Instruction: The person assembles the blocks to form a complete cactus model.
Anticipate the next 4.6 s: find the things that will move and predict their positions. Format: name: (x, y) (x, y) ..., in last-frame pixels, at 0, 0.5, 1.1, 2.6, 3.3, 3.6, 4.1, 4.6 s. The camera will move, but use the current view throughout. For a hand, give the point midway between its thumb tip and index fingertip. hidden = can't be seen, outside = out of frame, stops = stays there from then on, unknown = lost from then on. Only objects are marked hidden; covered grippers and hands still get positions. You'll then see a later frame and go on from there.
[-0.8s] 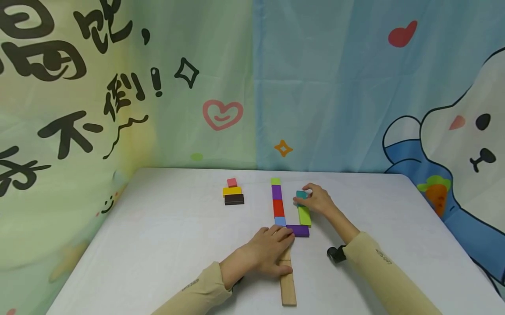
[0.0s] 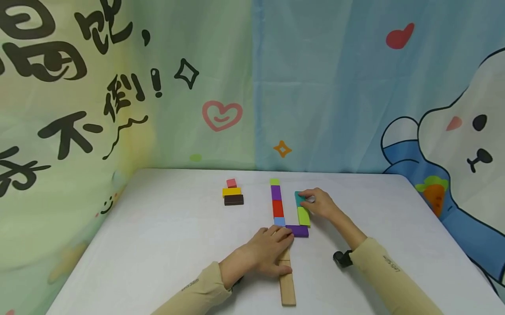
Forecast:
dark brown rectangular block: (234, 200) (234, 200) hidden (246, 213) (265, 222) stops
left hand: (298, 250) (298, 250) (257, 206) (249, 211) (266, 220) (267, 218) (266, 220) (265, 216)
right hand: (305, 197) (306, 195) (327, 208) (308, 212) (307, 212) unknown

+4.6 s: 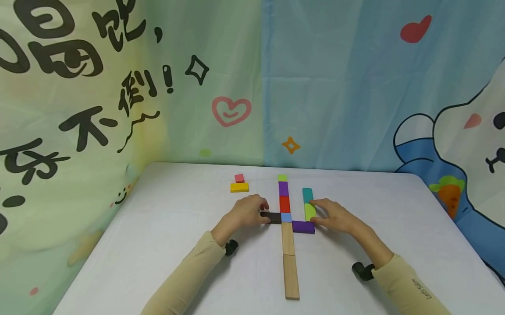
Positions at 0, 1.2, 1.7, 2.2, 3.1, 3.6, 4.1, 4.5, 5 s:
yellow rectangular block: (240, 187) (248, 200) (253, 200) (260, 202) stops
small pink block: (239, 178) (239, 178) (239, 178) (239, 178) (239, 178) (240, 178) (240, 179) (260, 188) (264, 190)
left hand: (272, 212) (257, 197) (262, 196) (273, 205) (273, 213) (259, 185) (247, 178) (265, 184) (268, 186)

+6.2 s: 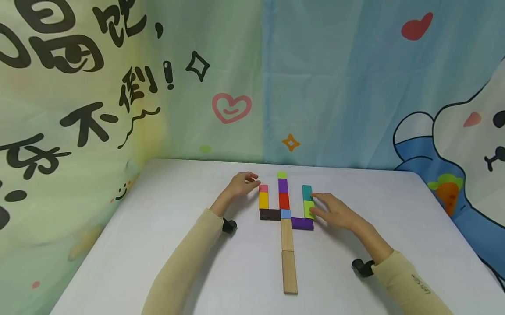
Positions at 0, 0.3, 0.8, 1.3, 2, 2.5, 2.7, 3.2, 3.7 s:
left hand: (265, 179) (265, 175) (265, 181) (281, 202) (306, 236) (306, 239) (306, 240) (305, 243) (305, 245)
right hand: (315, 200) (317, 193) (315, 203) (314, 204) (315, 204) (314, 206) (314, 207) stops

